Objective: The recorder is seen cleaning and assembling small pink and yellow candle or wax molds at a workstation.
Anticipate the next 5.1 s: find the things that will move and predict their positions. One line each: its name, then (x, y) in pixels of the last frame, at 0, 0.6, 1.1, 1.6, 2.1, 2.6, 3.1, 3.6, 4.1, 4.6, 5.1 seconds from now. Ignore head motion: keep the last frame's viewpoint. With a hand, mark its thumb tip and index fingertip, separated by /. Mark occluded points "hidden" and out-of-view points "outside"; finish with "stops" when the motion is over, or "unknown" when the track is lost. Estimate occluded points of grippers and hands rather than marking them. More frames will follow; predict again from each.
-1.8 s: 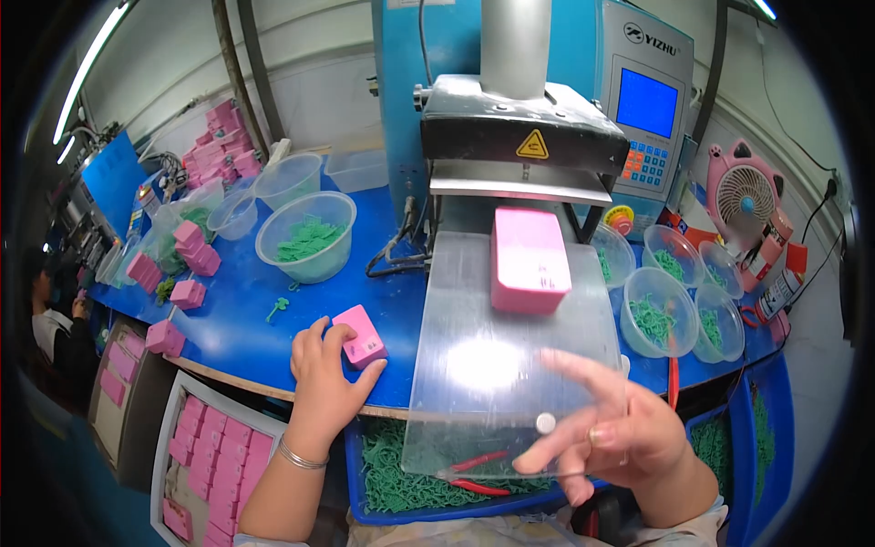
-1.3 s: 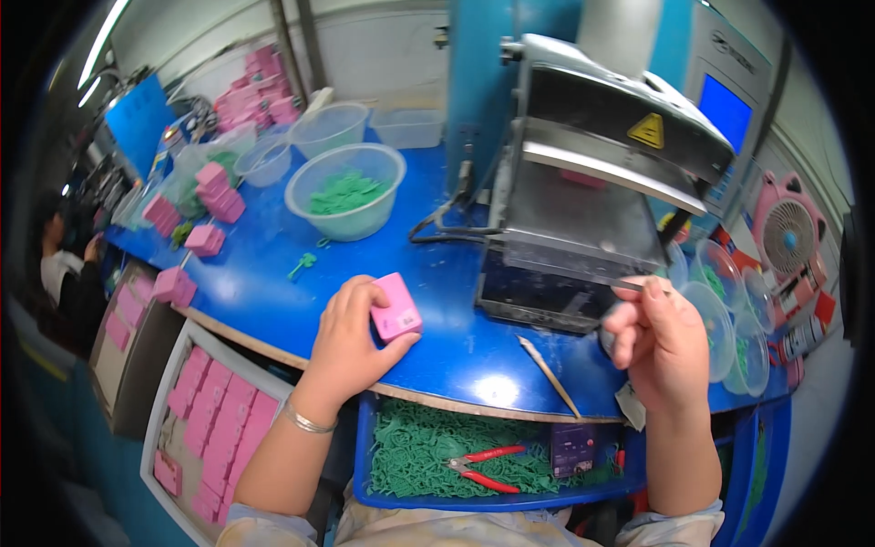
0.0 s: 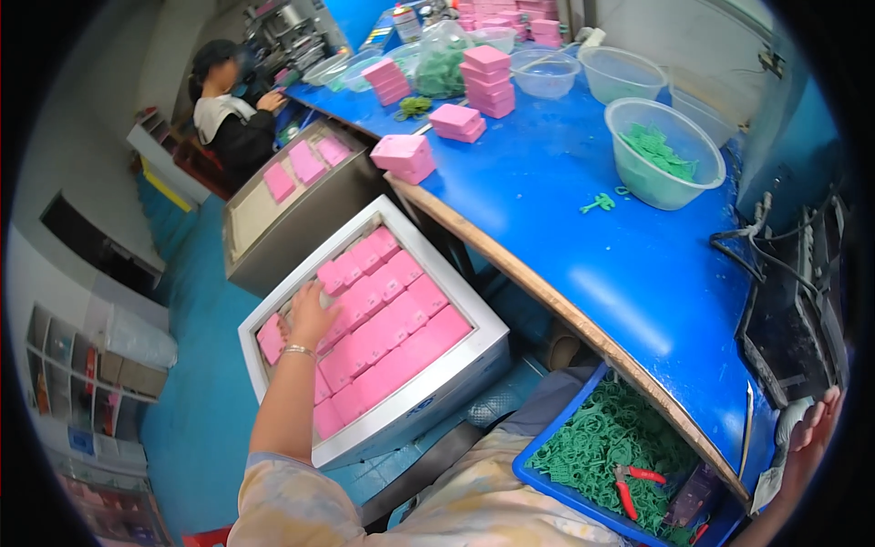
pink mold with yellow core: hidden (364, 235) (416, 276) (626, 516) (653, 485) (644, 490) (639, 524) (608, 464) (603, 489) (609, 483) (625, 492)
pink insert with yellow tip: hidden hidden hidden (663, 519) (678, 503) (722, 446) stops
green wax ring: hidden hidden hidden hidden hidden hidden hidden (608, 453) (619, 495) (616, 483) (619, 485)
wooden-handled craft knife: (746, 431) (744, 418) (758, 413) stops
left hand: (335, 306)/(321, 286) (371, 246)/(357, 222) (397, 289)/(424, 266) (623, 533)/(667, 503) (650, 511)/(663, 467) (628, 517)/(669, 466) outside/(661, 464) (585, 414)/(635, 436) (622, 424)/(637, 466) (626, 419)/(647, 469) (644, 472)/(643, 464)

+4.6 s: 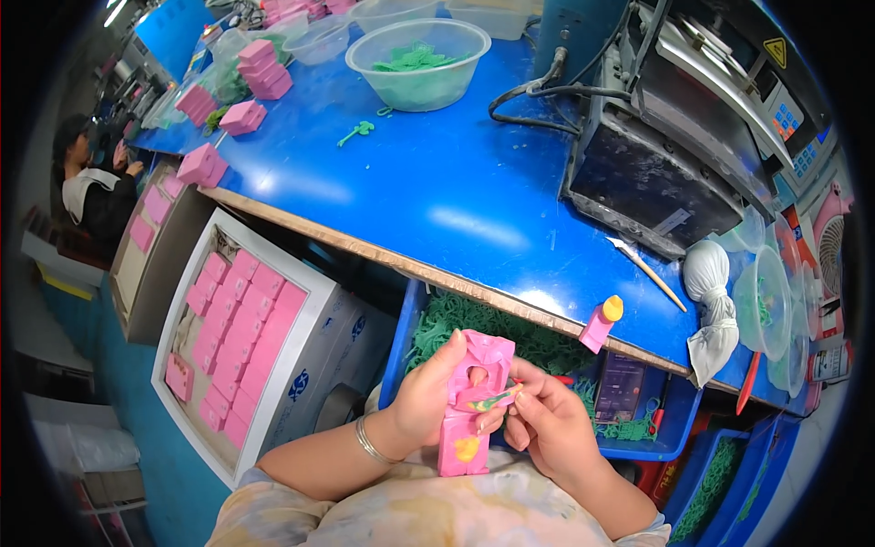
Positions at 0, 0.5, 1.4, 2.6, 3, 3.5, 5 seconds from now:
pink mold with yellow core: (472, 402) (501, 408) (499, 405) (501, 406) (492, 388) (511, 244) (511, 244)
green wax ring: (492, 401) (493, 401) (496, 402) (514, 416) (569, 420) (567, 370) (540, 412)
left hand: (457, 327)/(518, 376) (506, 381)/(517, 371) (491, 356)/(506, 378) (507, 417)/(511, 375) (495, 394)/(491, 345) (543, 399)/(540, 335) (513, 415)/(536, 395)
right hand: (518, 398)/(516, 399) (508, 403)/(519, 396) (506, 416)/(509, 397) (528, 437)/(527, 410) (570, 432)/(578, 416) (581, 403)/(582, 373) (546, 413)/(554, 400)

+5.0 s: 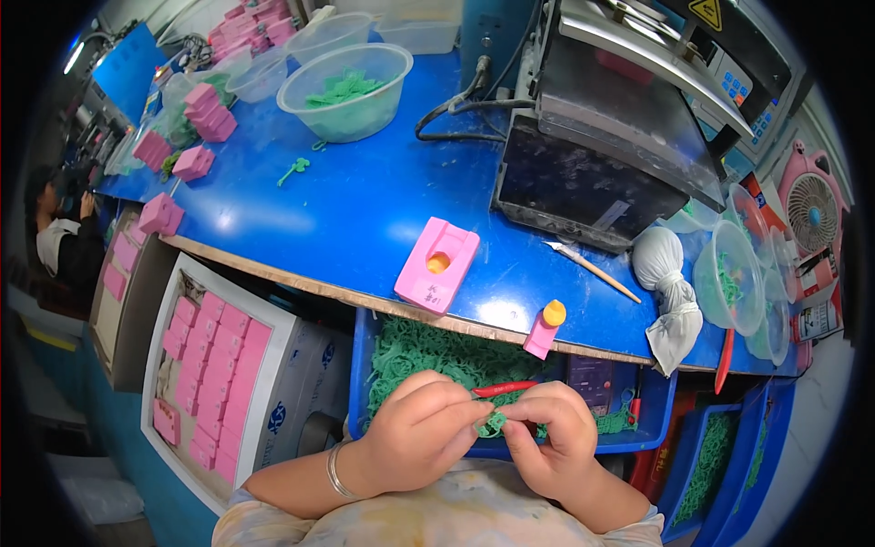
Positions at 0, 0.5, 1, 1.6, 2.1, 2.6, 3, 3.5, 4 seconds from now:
green wax ring: (494, 421) (497, 426) (482, 409) (480, 402) (485, 415) (492, 421) stops
wooden-handled craft knife: (596, 271) (596, 271) (596, 271) (633, 368) (578, 473) (560, 481) (556, 479) (553, 481) (571, 470)
left hand: (470, 426)/(487, 406) (470, 423)/(487, 411) (480, 425)/(501, 396) (478, 416)/(498, 386) (484, 424)/(504, 394) (488, 428)/(513, 399) stops
right hand: (501, 422)/(504, 409) (507, 422)/(512, 408) (576, 364)/(588, 349) (621, 396)/(613, 382) (541, 469)/(535, 454) (525, 460)/(530, 447) (522, 460)/(527, 444) (520, 461)/(521, 446) (527, 457)/(522, 445)

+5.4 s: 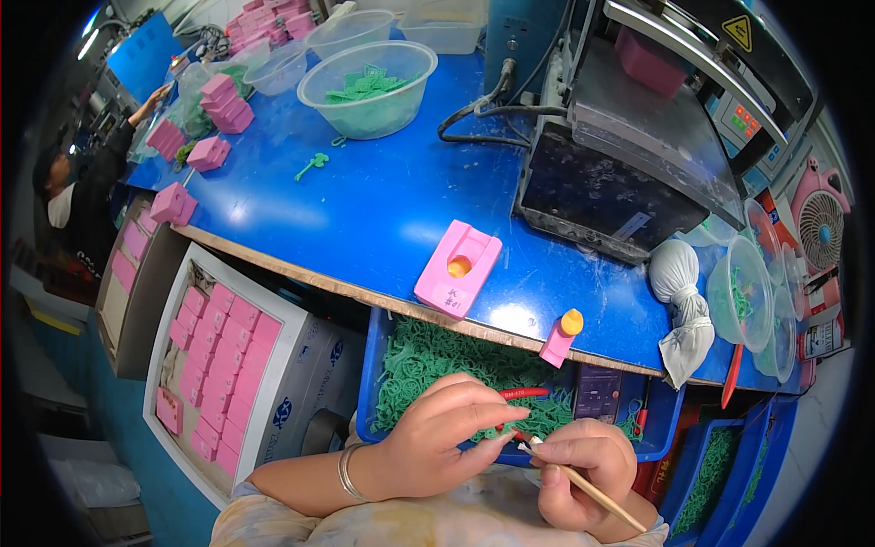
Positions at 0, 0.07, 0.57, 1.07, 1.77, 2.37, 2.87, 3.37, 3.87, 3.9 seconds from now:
pink mold with yellow core: (458, 268) (458, 268) (458, 268) (458, 268) (458, 268) (447, 272) (468, 401) (444, 400) (483, 444) (482, 446)
pink insert with yellow tip: (562, 338) (562, 338) (562, 338) (562, 338) (562, 338) (562, 338) (554, 336) (486, 463) (519, 440) (512, 439)
green wax ring: hidden hidden (507, 429) (503, 423) (512, 407) hidden hidden hidden hidden hidden
wooden-handled craft knife: (581, 483) (581, 483) (584, 483) (653, 431) (612, 314) stops
right hand: (539, 462)/(545, 447) (539, 462)/(545, 447) (536, 466)/(542, 447) (607, 410)/(615, 386) (520, 434)/(520, 421) (795, 293)/(801, 286) (581, 356)/(567, 326) (478, 471)/(490, 439) (508, 447)/(518, 427) (506, 446)/(514, 426)

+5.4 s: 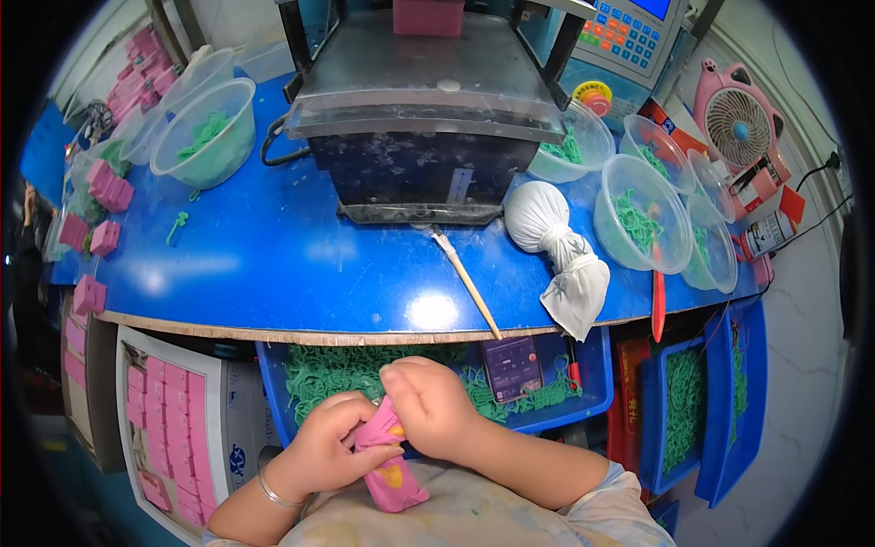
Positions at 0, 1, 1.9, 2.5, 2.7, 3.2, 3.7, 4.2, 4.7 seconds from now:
clear acrylic plate: (425, 75) (425, 75) (425, 75) (425, 75) (425, 75) (425, 75) (425, 75) (425, 75) (425, 157)
thick pink rubber mold: (428, 16) (428, 16) (428, 16) (428, 16) (428, 16) (428, 16) (428, 16) (428, 16) (426, 54)
pink mold with yellow core: (387, 458) (373, 436) (367, 449) (389, 447) (397, 442) (394, 430) (383, 406) (360, 381) (246, 305)
left hand: (397, 454)/(385, 427) (378, 435)/(361, 399) (366, 430)/(347, 404) (377, 418)/(377, 391) (372, 410)/(388, 394) (384, 426)/(391, 381) (381, 432)/(387, 371) (359, 406)/(351, 327) (281, 352)/(233, 267)
right hand: (368, 389)/(401, 398) (366, 425)/(375, 391) (361, 442)/(360, 420) (386, 451)/(378, 434) (392, 453)/(381, 433) (399, 412)/(392, 399) (392, 429)/(401, 395) (386, 386)/(381, 341) (571, 243)/(476, 247)

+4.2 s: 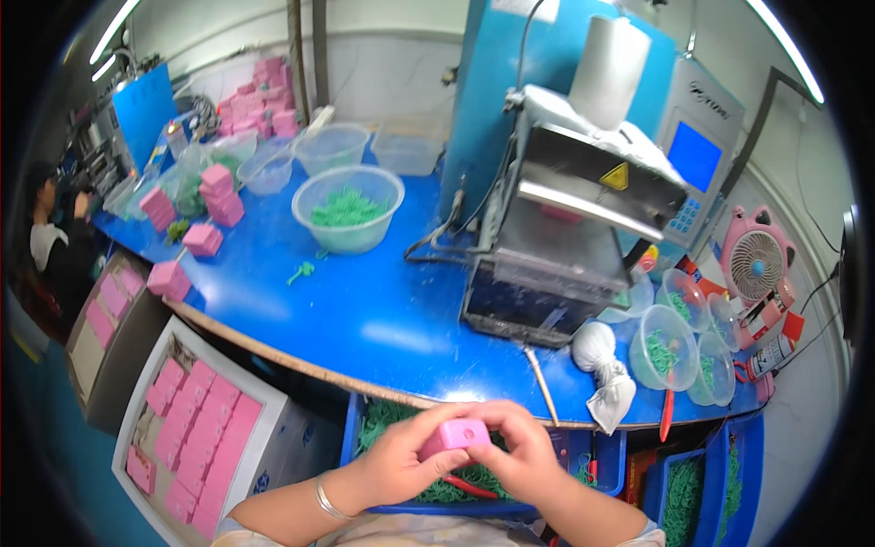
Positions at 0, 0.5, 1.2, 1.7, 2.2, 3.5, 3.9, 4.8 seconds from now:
clear acrylic plate: (561, 249) (554, 306) (436, 464) (494, 452) (557, 368) hidden hidden (576, 257)
thick pink rubber mold: (561, 213) (566, 242) (386, 320) (386, 320) (390, 341) (142, 464) (136, 469) hidden
pink mold with yellow core: (458, 438) (367, 364) (401, 364) (458, 448) (584, 283) hidden hidden hidden
left hand: (460, 453)/(462, 399) (383, 407)/(367, 332) (420, 415)/(398, 350) (460, 490)/(465, 457) (402, 378)/(363, 310) (160, 474)/(131, 445) (174, 482)/(150, 464) (167, 375)/(149, 356)
right hand: (476, 444)/(478, 413) (617, 363)/(564, 360) (490, 514)/(451, 468) (468, 506)/(446, 488) (644, 427)/(585, 374) unknown

